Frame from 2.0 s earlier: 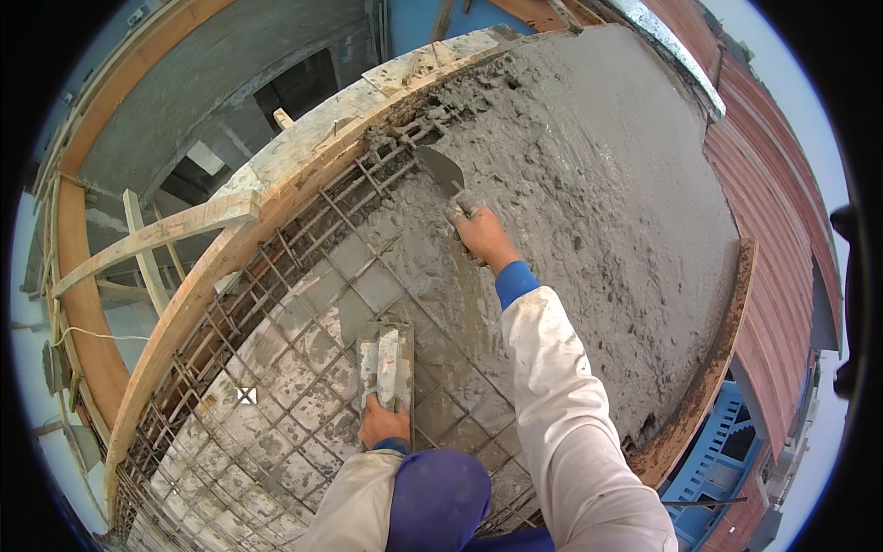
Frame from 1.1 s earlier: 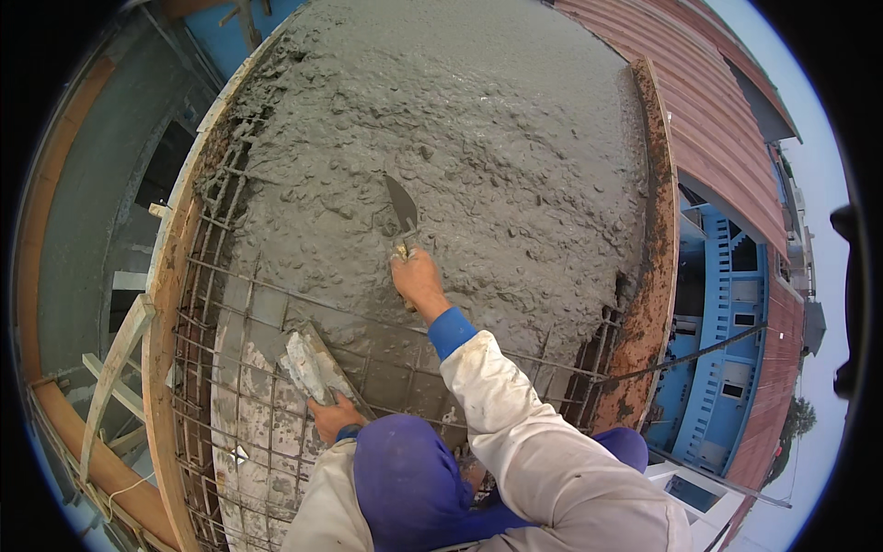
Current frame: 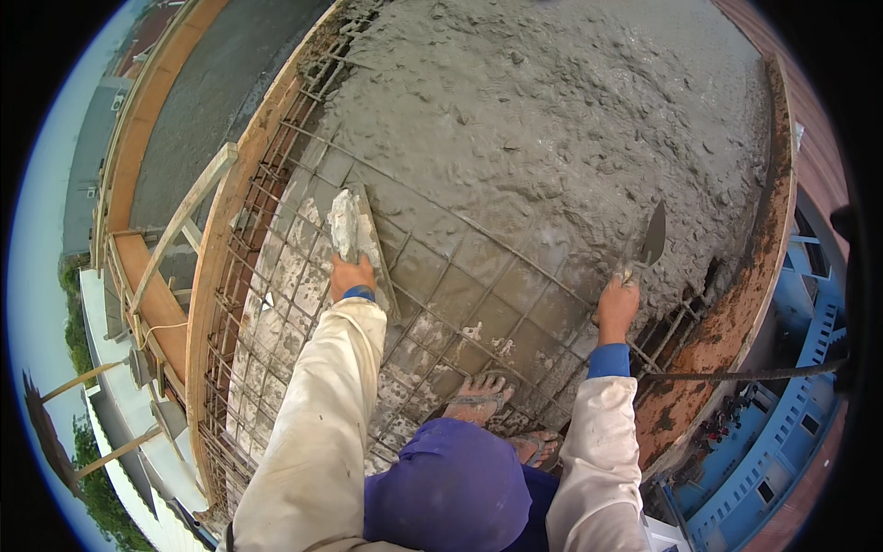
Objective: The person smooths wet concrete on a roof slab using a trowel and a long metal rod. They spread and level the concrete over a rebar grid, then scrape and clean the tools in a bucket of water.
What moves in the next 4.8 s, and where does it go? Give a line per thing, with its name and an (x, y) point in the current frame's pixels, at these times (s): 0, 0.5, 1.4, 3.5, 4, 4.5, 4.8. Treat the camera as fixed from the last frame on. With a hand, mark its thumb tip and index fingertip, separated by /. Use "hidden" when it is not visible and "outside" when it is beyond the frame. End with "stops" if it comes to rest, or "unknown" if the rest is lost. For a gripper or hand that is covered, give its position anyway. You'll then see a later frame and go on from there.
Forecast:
pointed steel trowel: (648, 244) (653, 394) (247, 398) hidden hidden hidden hidden
rectangular concrete float: (356, 241) (336, 388) (255, 461) hidden hidden (237, 463) (237, 463)
left hand: (364, 256)/(336, 257) (338, 409)/(315, 399) (269, 487)/(265, 487) unknown
right hand: (623, 274)/(642, 274) (629, 432)/(644, 419) (259, 423)/(253, 390) unknown

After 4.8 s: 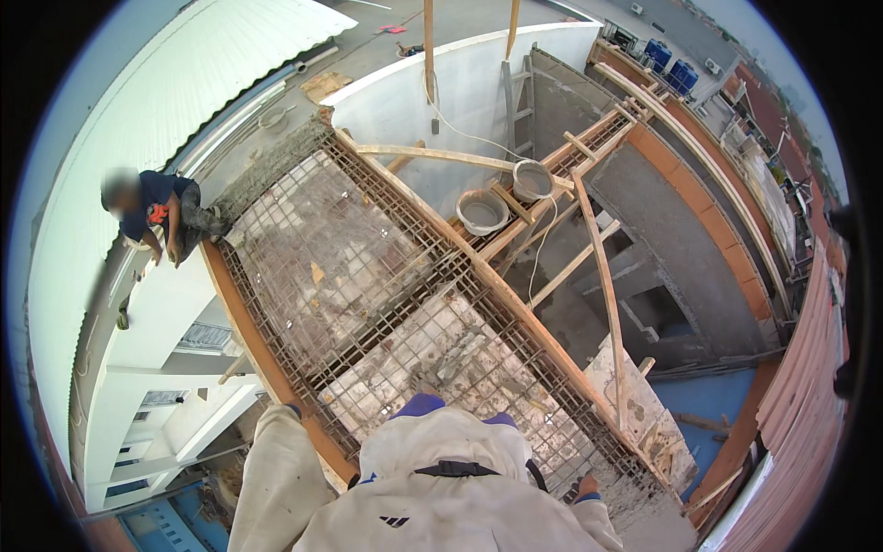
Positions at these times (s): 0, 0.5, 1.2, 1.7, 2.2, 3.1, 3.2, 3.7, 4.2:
left hand: (314, 405)/(294, 394) (368, 295)/(365, 301) (434, 183)/(443, 202) (465, 204)/(471, 216) (483, 230)/(478, 233) (486, 226)/(481, 231) (482, 228)/(478, 234) (472, 225)/(472, 228) (476, 207)/(484, 213)
right hand: (592, 470)/(581, 475) (586, 443)/(572, 448) (526, 213)/(512, 216) (498, 224)/(490, 223) (484, 226)/(479, 231) (481, 226)/(477, 231) (483, 227)/(479, 233) (483, 231)/(481, 237) (480, 210)/(480, 219)

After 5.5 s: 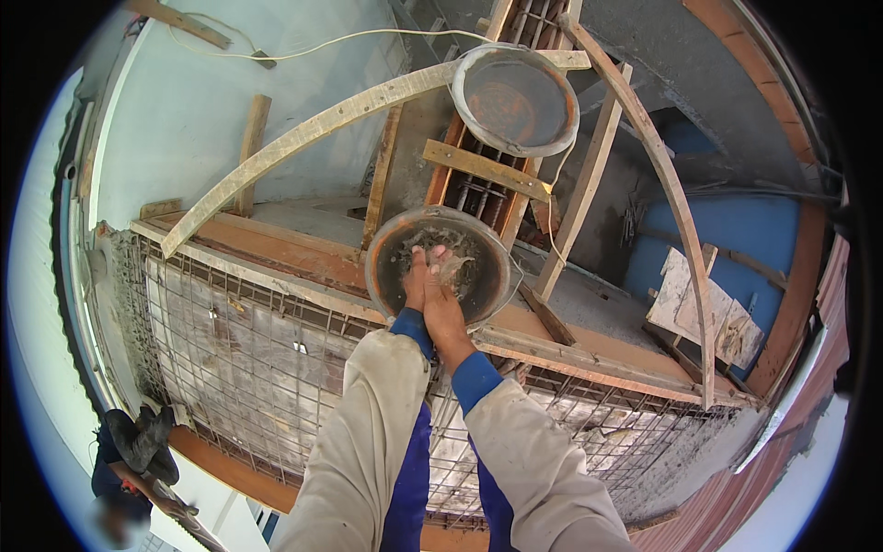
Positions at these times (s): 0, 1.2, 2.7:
left hand: (415, 244)/(435, 242) (150, 495)/(163, 410) outside
right hand: (429, 269)/(429, 254) (800, 450)/(781, 425) outside

